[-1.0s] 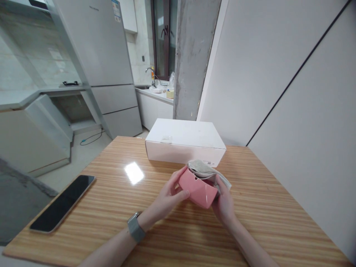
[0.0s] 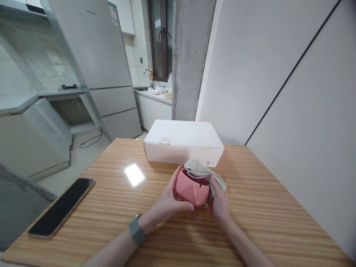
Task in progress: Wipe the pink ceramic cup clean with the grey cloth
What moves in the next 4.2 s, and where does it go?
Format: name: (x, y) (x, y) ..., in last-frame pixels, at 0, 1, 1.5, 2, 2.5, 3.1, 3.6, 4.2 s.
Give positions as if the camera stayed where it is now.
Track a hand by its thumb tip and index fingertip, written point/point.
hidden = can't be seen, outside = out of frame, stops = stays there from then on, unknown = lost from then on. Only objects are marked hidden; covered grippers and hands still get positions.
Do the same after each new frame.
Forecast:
pink ceramic cup: (192, 187) (188, 188) (180, 174) (191, 179) (189, 182) (194, 180) (191, 181) (193, 183)
left hand: (194, 205)/(183, 165) (192, 198)/(181, 167) (166, 167)/(180, 167) (180, 178)/(183, 171) (194, 191)/(177, 169) (184, 184)/(179, 166) (189, 190)/(179, 170) (184, 185)/(178, 166)
right hand: (210, 174)/(204, 172) (206, 177)/(199, 173) (217, 170)/(210, 164) (212, 172)/(200, 168) (209, 174)/(199, 168) (213, 170)/(200, 167) stops

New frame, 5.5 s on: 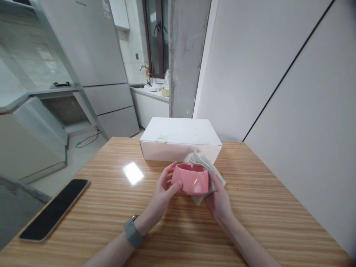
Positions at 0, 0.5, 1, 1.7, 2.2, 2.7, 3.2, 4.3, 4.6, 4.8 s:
pink ceramic cup: (190, 179) (189, 180) (190, 179) (185, 181) (189, 181) (189, 184) (183, 180) (187, 182) (183, 179) (187, 179)
left hand: (181, 180)/(176, 163) (184, 184)/(183, 167) (180, 178)/(183, 167) (181, 183)/(180, 168) (175, 174)/(177, 163) (181, 187)/(181, 166) (185, 188)/(173, 163) (184, 188)/(176, 161) (186, 187)/(172, 160) (171, 172)/(173, 161)
right hand: (211, 169)/(200, 165) (208, 171)/(199, 164) (210, 169)/(201, 164) (208, 173)/(201, 167) (208, 169)/(198, 166) (208, 170)/(196, 166) (206, 173)/(195, 169) (208, 172)/(196, 167) (204, 176)/(196, 171) (209, 174)/(200, 169)

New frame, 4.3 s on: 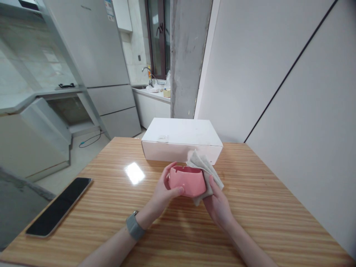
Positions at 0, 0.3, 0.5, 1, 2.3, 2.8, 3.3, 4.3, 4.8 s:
left hand: (184, 188)/(177, 162) (187, 187)/(173, 161) (172, 172)/(174, 162) (175, 179)/(186, 169) (180, 185)/(181, 166) (187, 191)/(174, 161) (177, 178)/(176, 161) (176, 178)/(177, 161) (174, 180)/(181, 165)

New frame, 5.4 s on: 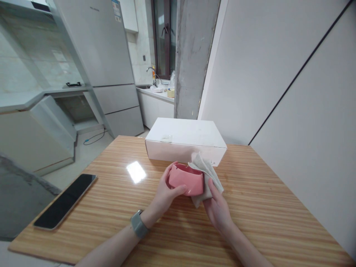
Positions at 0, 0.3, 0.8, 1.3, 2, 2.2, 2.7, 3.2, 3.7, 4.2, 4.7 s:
pink ceramic cup: (186, 179) (192, 180) (189, 184) (185, 179) (196, 178) (193, 179) (190, 180) (186, 180) (186, 178) (191, 176) (190, 180)
left hand: (188, 187)/(178, 161) (183, 179)/(181, 163) (181, 186)/(184, 164) (180, 178)/(179, 164) (182, 177)/(188, 167) (179, 177)/(187, 168) (181, 180)/(182, 167) (186, 182)/(180, 164) (178, 171)/(183, 168) (178, 174)/(185, 169) (183, 180)/(178, 168)
right hand: (208, 176)/(200, 172) (215, 172)/(207, 168) (213, 174)/(202, 168) (209, 180)/(201, 172) (217, 171)/(207, 165) (212, 173)/(201, 166) (210, 174)/(200, 169) (208, 175)/(200, 169) (209, 174)/(201, 169) (216, 171)/(203, 166) (210, 174)/(199, 166)

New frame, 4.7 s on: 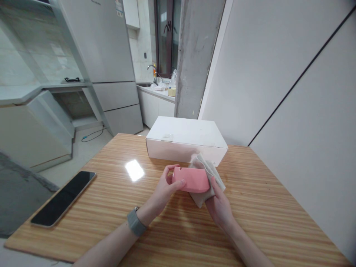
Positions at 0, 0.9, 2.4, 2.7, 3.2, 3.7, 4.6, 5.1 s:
pink ceramic cup: (191, 179) (192, 179) (190, 180) (188, 178) (196, 184) (196, 192) (196, 192) (197, 196)
left hand: (185, 180)/(179, 167) (184, 181)/(182, 161) (188, 184)/(181, 165) (192, 186)/(178, 162) (191, 190)/(182, 163) (196, 199)/(198, 181) (199, 205)/(190, 172) (203, 212)/(188, 173)
right hand: (212, 174)/(200, 166) (215, 171)/(200, 167) (213, 173)/(200, 166) (212, 177)/(203, 170) (221, 169)/(207, 165) (217, 175)/(206, 169) (212, 178)/(202, 172) (213, 181)/(202, 174)

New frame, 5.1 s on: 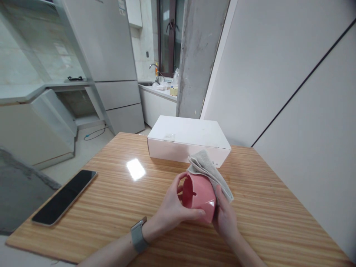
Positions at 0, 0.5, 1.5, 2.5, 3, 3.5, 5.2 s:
pink ceramic cup: (199, 198) (194, 195) (190, 189) (192, 189) (192, 188) (187, 186) (191, 186)
grey cloth: (211, 176) (205, 186) hidden (206, 184) (211, 180) (204, 183) (209, 180)
left hand: (206, 215)/(190, 174) (192, 191)/(186, 171) (190, 186)/(183, 167) (189, 186)/(181, 167) (198, 203)/(186, 171) (186, 180)/(182, 168) (197, 202)/(185, 167)
right hand: (216, 183)/(205, 175) (205, 198)/(198, 181) unknown

